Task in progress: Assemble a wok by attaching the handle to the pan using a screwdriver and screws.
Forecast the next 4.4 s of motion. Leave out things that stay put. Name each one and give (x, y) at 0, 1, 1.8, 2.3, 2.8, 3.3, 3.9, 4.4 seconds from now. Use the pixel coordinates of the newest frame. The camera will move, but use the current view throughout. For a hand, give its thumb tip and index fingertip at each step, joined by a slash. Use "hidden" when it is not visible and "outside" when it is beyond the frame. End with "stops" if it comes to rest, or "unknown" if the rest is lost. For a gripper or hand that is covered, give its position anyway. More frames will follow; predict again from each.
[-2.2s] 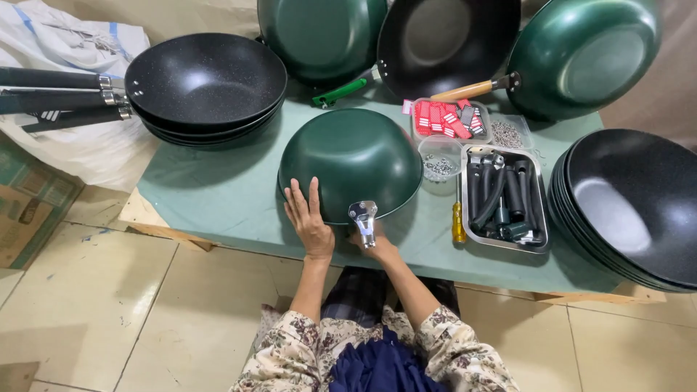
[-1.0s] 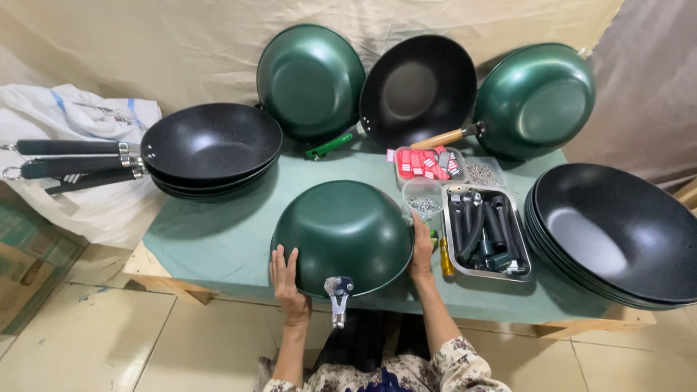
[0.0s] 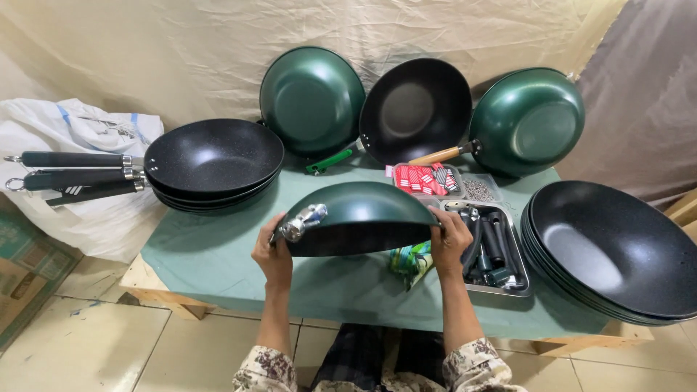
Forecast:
green wok with black speckled interior and metal handle bracket: (359, 220) (341, 193) (337, 206) (342, 210) (348, 211) (346, 209) stops
left hand: (278, 224)/(284, 214) (279, 212)/(280, 216) (281, 242)/(280, 238) (284, 241)/(282, 235) (288, 236)/(279, 230) (371, 231)/(370, 215) (392, 237)/(389, 237) (399, 230)/(395, 222)
right hand: (431, 212)/(428, 208) (397, 218)/(413, 202) (401, 216)/(406, 198) (407, 223)/(412, 206) (411, 226)/(417, 209) (393, 222)/(387, 211) (389, 217)/(400, 223) (412, 215)/(417, 207)

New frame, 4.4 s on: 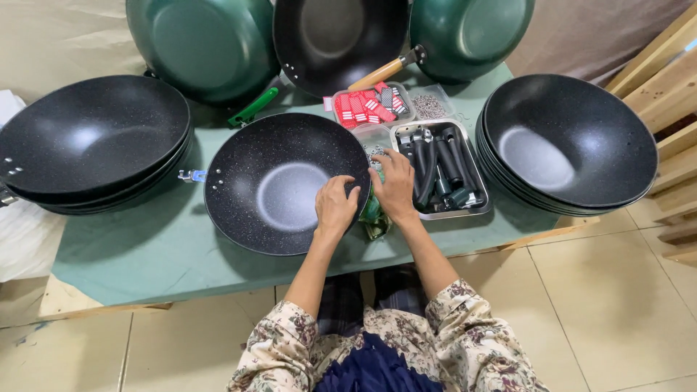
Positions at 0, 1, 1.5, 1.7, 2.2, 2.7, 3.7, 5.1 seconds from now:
green wok with black speckled interior and metal handle bracket: (288, 183) (283, 183) (283, 183) (283, 183) (283, 183) (283, 183) (270, 210) (294, 202)
yellow-handled screwdriver: (404, 206) (404, 206) (404, 206) (404, 209) (402, 216) (421, 256) (261, 190) (250, 185)
left hand: (359, 189)/(353, 180) (392, 176)/(385, 168) (388, 181)/(380, 169) (398, 196)/(393, 181) (398, 224)/(396, 201) (412, 249)/(420, 235) (335, 264)/(330, 257) (218, 216)/(209, 211)
right hand: (370, 169)/(373, 159) (395, 169)/(391, 162) (410, 184)/(407, 179) (406, 221)/(404, 215) (407, 237)/(402, 230) (440, 278)/(442, 275) (309, 183)/(299, 174) (289, 175)/(281, 170)

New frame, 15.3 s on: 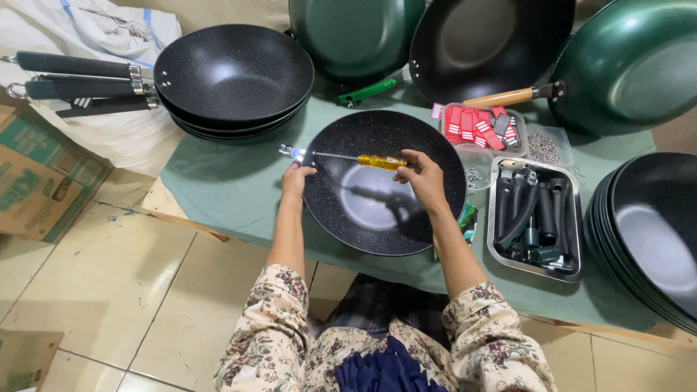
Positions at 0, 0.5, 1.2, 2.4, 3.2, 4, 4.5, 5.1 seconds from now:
yellow-handled screwdriver: (366, 160) (365, 159) (368, 161) (377, 172) (370, 158) stops
right hand: (399, 170)/(403, 153) (394, 167)/(398, 155) (402, 159)/(401, 159) (388, 185)/(389, 173) (384, 166)/(382, 156) (387, 168)/(386, 159) (395, 172)/(394, 149) (392, 158)/(391, 156)

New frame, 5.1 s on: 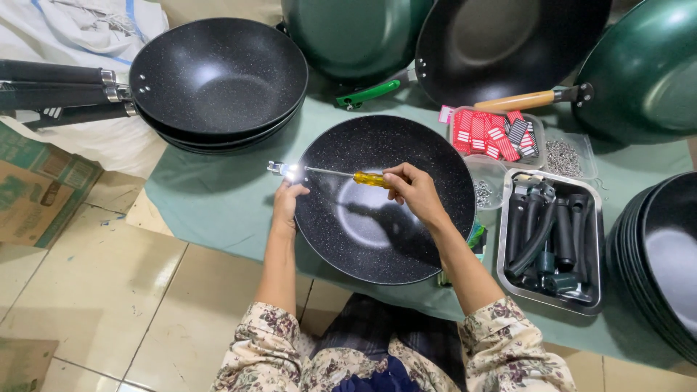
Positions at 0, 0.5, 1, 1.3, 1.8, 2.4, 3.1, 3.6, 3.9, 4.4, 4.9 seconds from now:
left hand: (304, 194)/(300, 174) (306, 197)/(300, 176) (304, 193)/(297, 174) (306, 195)/(300, 175) (306, 193)/(300, 174) (307, 185)/(300, 167) (300, 168)/(298, 177) stops
right hand: (386, 177)/(385, 174) (392, 180)/(392, 164) (390, 184)/(388, 166) (391, 180)/(392, 165) (387, 187)/(391, 173) (387, 181)/(390, 174) (390, 179)/(390, 169) (389, 178)/(389, 168) (388, 180)/(388, 168) (390, 176)/(394, 169) (397, 173)/(397, 161)

